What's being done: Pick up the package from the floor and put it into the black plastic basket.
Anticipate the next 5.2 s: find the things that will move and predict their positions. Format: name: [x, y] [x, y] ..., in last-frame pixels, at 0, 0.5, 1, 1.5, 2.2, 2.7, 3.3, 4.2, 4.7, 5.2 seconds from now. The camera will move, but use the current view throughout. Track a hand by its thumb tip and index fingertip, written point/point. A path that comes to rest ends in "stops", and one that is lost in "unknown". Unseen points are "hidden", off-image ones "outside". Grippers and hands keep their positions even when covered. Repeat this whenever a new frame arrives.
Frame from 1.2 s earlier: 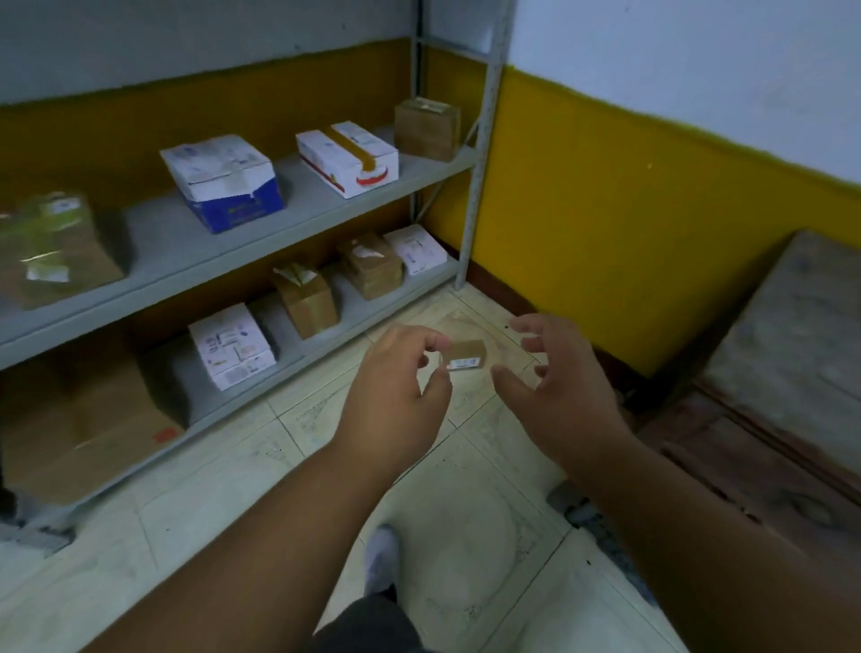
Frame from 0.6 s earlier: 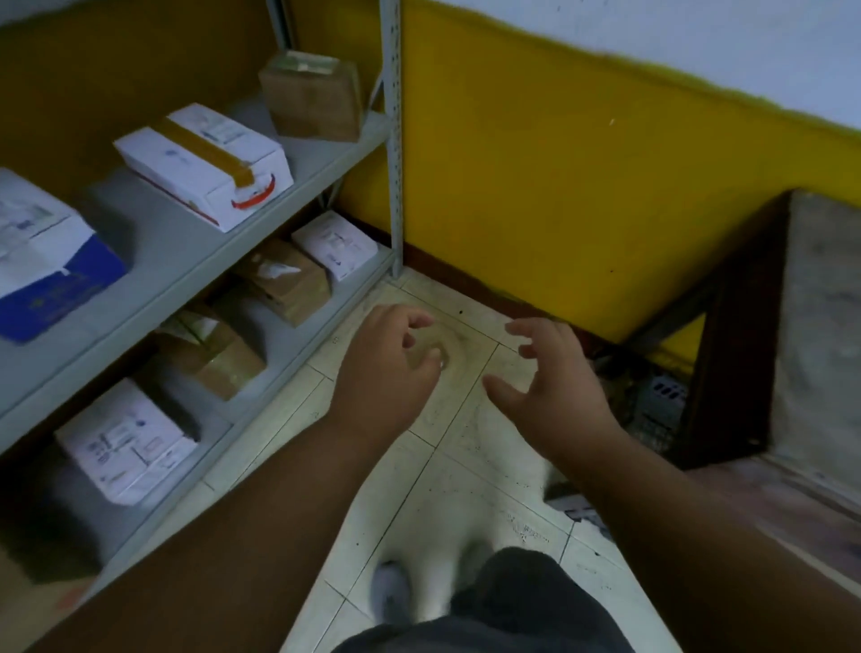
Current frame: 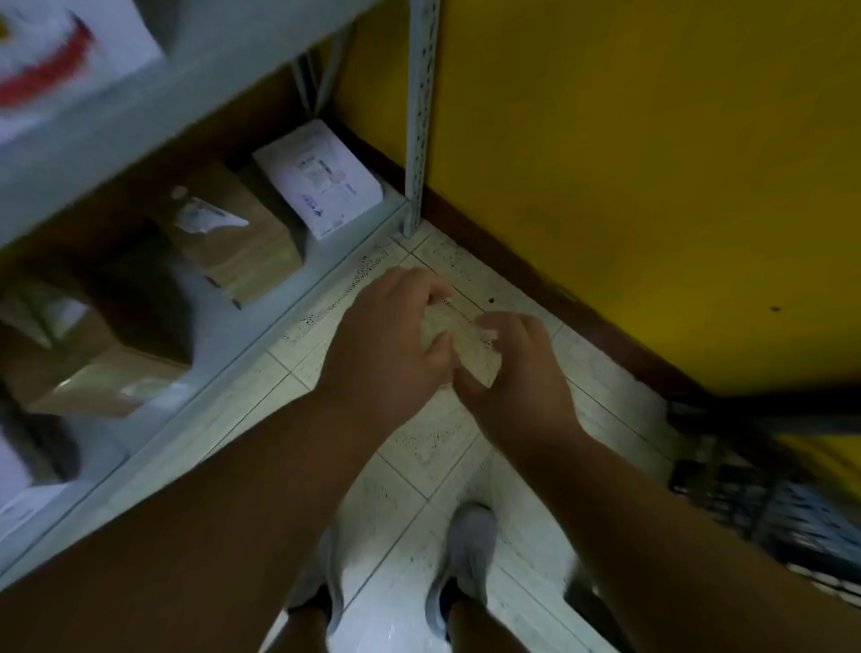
small brown cardboard package with white label: [457, 347] [439, 371] [423, 338] [486, 149] hidden hidden hidden hidden hidden outside
left hand: [447, 335]/[447, 293] [413, 385]/[414, 359] [418, 352]/[392, 321] [458, 90]/outside unknown
right hand: [451, 364]/[473, 316] [428, 386]/[434, 370] [435, 352]/[444, 344] [550, 3]/[559, 24] unknown

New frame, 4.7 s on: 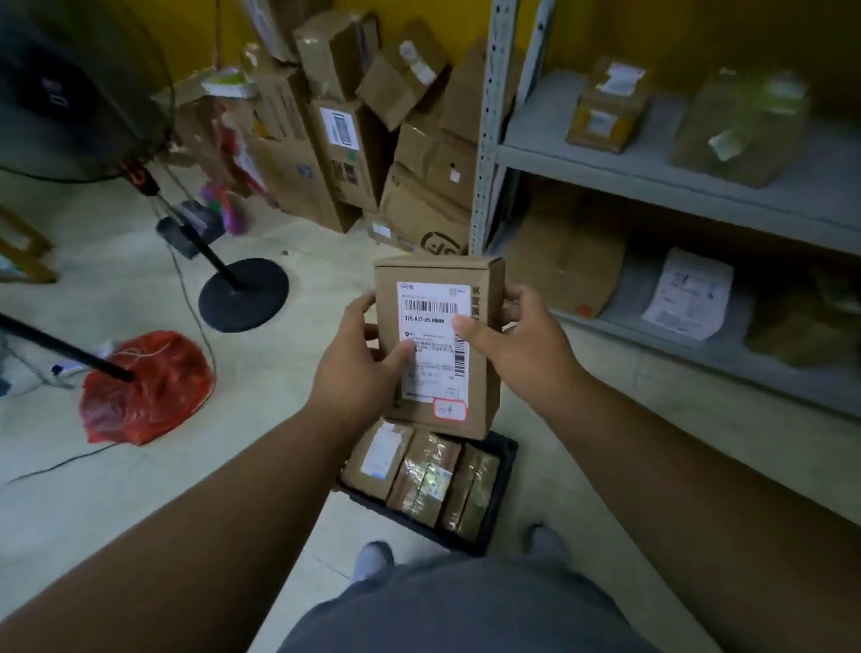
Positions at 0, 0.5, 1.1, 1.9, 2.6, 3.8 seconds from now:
small brown cardboard package with white label: [439, 343] [475, 386] [470, 487] [475, 483] [470, 487] [467, 498]
left hand: [410, 336]/[379, 290] [462, 366]/[461, 351] [457, 482]/[466, 473] [466, 481]/[472, 469] [454, 484]/[464, 483] [452, 508]/[447, 485]
right hand: [454, 316]/[486, 288] [478, 366]/[514, 353] [482, 488]/[491, 469] [467, 479]/[488, 481] [456, 482]/[496, 481] [475, 504]/[485, 500]

